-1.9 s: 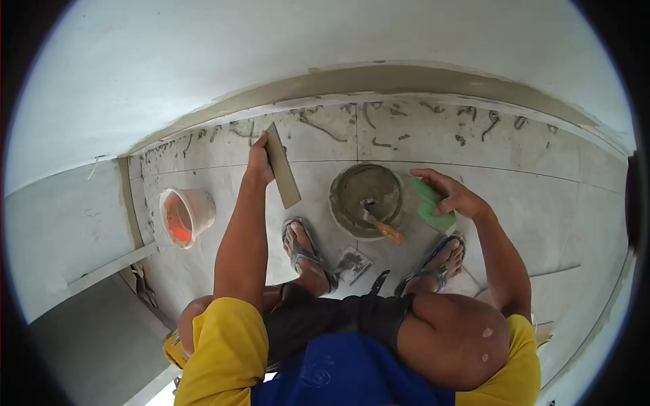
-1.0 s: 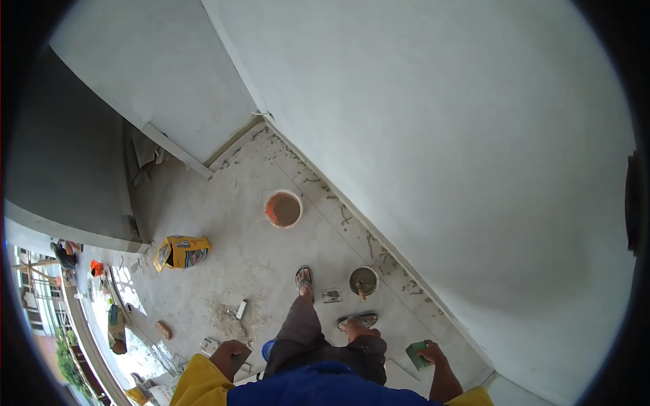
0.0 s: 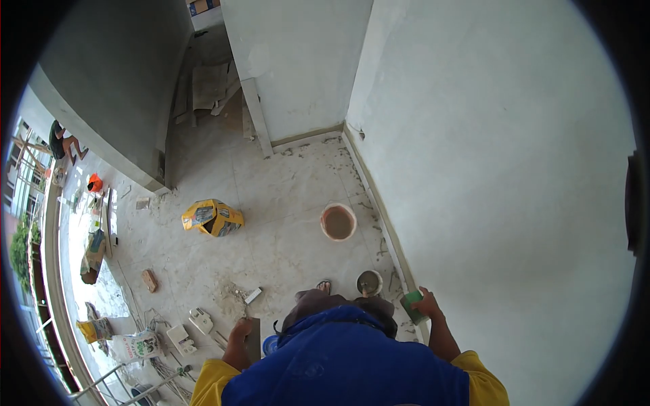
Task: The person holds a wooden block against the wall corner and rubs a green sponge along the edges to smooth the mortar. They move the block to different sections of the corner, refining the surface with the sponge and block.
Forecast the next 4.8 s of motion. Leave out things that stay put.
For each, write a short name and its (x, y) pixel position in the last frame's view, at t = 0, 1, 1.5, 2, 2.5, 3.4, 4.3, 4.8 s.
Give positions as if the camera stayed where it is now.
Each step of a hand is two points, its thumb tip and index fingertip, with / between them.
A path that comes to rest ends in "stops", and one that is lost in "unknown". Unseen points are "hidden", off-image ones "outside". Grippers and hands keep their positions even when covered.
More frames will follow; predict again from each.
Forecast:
flat rectangular wooden block: (254, 340) (260, 340) (257, 319) (261, 284) (241, 265) (242, 270) (243, 290) (239, 285)
green sponge: (413, 307) (404, 287) (409, 290) (456, 148) (464, 90) stops
left hand: (251, 316)/(247, 320) (255, 326)/(254, 330) (253, 294)/(250, 301) (254, 253)/(256, 262) (240, 234)/(238, 244) (237, 245)/(237, 254) (235, 275)/(239, 284) (233, 270)/(235, 279)
right hand: (411, 307)/(421, 286) (401, 289)/(412, 267) (408, 290)/(418, 272) (456, 160)/(470, 130) (467, 84)/(465, 69) stops

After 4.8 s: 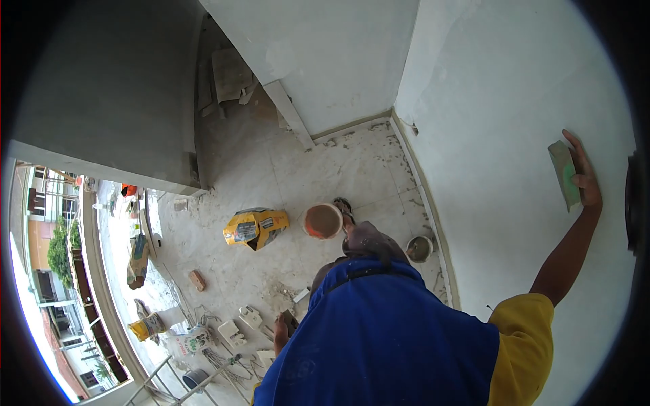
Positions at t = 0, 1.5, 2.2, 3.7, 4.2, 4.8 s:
flat rectangular wooden block: (290, 322) hidden (306, 191) (390, 140) (391, 144) (373, 149)
green sponge: (566, 176) (563, 177) (561, 173) (401, 169) (405, 176) (408, 193)
left hand: (283, 310)/(286, 313) (298, 313)/(297, 315) (303, 159)/(299, 168) (382, 128)/(387, 130) (383, 130)/(387, 134) (375, 135)/(377, 141)
right hand: (575, 181)/(565, 131) (574, 183)/(560, 133) (573, 188)/(560, 144) (402, 171)/(399, 164) (406, 178)/(406, 170) (408, 189)/(407, 188)

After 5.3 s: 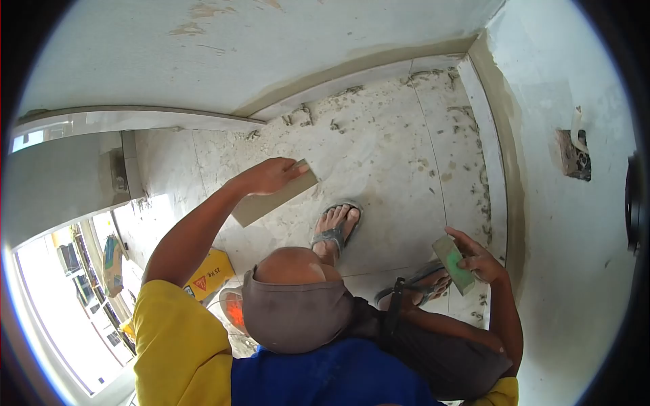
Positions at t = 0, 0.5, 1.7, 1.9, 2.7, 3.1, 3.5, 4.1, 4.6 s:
flat rectangular wooden block: (274, 197) (410, 179) (457, 264) (462, 268) (480, 275) (480, 284) (466, 270) (430, 229) (455, 152)
green sponge: (454, 264) (464, 314) (274, 324) (287, 329) (296, 354) (342, 375) (390, 388) (364, 370) (399, 401)
orange water bucket: (234, 309) (234, 309) (234, 309) (252, 318) (266, 323) (311, 353) (364, 375) (376, 364) (384, 362)
left hand: (306, 169)/(294, 179) (419, 177)/(402, 169) (499, 265)/(482, 255) (506, 266)/(490, 260) (525, 272)/(507, 269) (524, 286)/(505, 276) (504, 270)/(486, 260) (470, 214)/(452, 216) (453, 111)/(459, 123)
right hand: (462, 268)/(448, 228) (464, 326)/(463, 303) (275, 328)/(279, 324) (281, 331)/(291, 333) (301, 356)/(297, 347) (348, 378)/(347, 367) (395, 390)/(394, 381) (356, 371)/(379, 373) (387, 398)/(409, 405)

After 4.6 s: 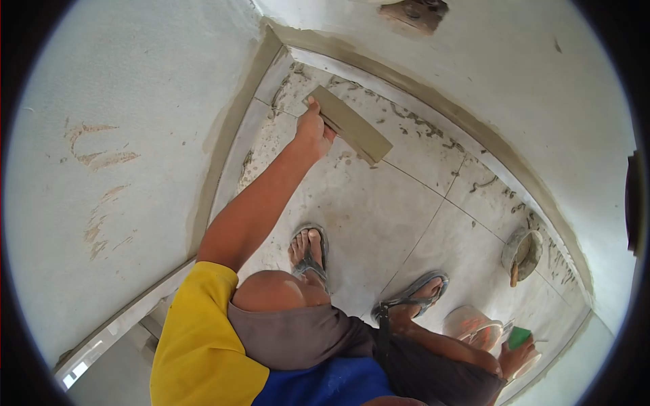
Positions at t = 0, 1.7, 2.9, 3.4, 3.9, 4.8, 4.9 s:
flat rectangular wooden block: (349, 125) (321, 68) (326, 66) (319, 62) (300, 57) (283, 54) (294, 66)
green sponge: (519, 338) hidden (393, 234) (345, 96) (310, 66) (284, 55) (277, 49)
left hand: (313, 99)/(329, 101) (280, 59)/(293, 57) (278, 57)/(295, 57) (280, 59)/(294, 52) stops

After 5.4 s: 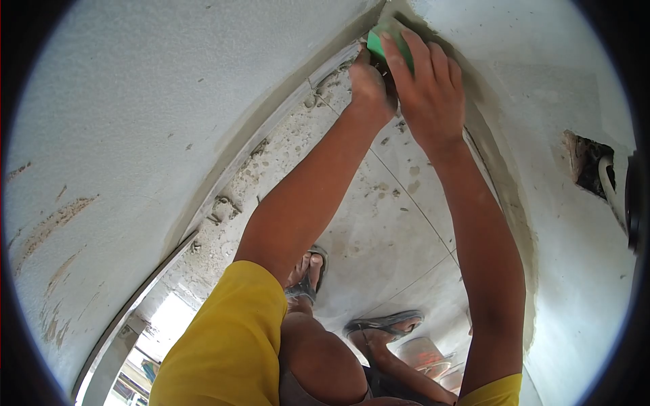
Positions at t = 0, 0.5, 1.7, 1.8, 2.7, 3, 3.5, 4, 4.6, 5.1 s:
flat rectangular wooden block: (379, 63) (372, 40) (376, 60) (376, 52) (410, 77) (411, 75) (395, 74) (391, 75) (432, 101) (446, 124)
green sponge: (390, 44) (397, 53) (401, 49) (403, 46) (456, 121) (450, 101) (425, 68) (415, 62) (463, 224) (470, 223)
left hand: (362, 43)/(389, 39) (361, 42)/(388, 38) (364, 44)/(388, 41) (364, 44)/(390, 42) (377, 59)/(400, 56) (381, 62)/(403, 60) (384, 62)/(407, 60) (385, 64)/(411, 61) (385, 67)/(407, 66) (407, 88)/(425, 87)
right hand: (411, 71)/(395, 41) (419, 79)/(406, 46) (423, 81)/(411, 47) (424, 80)/(409, 47) (460, 147)/(466, 111) (459, 130)/(456, 98) (446, 105)/(436, 68) (433, 96)/(426, 61) (458, 241)/(484, 216) (460, 240)/(492, 217)

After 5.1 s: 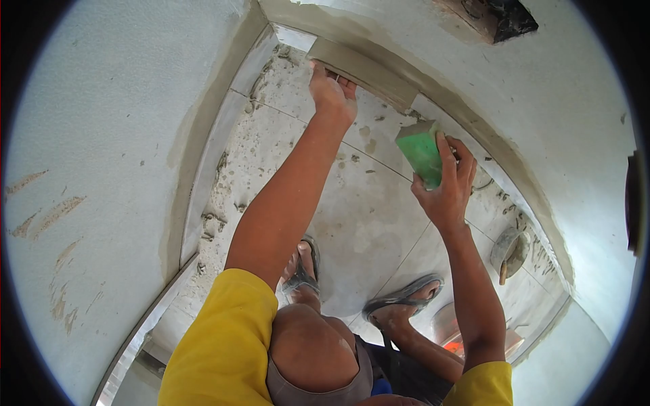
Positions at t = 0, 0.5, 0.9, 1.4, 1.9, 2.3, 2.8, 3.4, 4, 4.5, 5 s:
flat rectangular wooden block: (364, 73) (348, 66) (369, 72) (380, 78) (388, 83) (383, 79) (380, 77) (390, 82) (387, 83) (378, 78) (384, 80)
green sponge: (422, 152) (377, 69) (406, 91) (421, 103) (445, 121) (425, 98) (420, 93) (443, 113) (439, 112) (419, 94) (427, 102)
left hand: (310, 59)/(331, 51) (339, 72)/(359, 63) stops
right hand: (425, 176)/(439, 134) (405, 96)/(380, 67) (423, 115)/(406, 84) (437, 127)/(423, 94) (454, 140)/(443, 107) (438, 118)/(421, 86) (431, 115)/(410, 86) (448, 132)/(431, 103) (442, 129)/(424, 98) (431, 118)/(411, 84) (444, 128)/(427, 96)

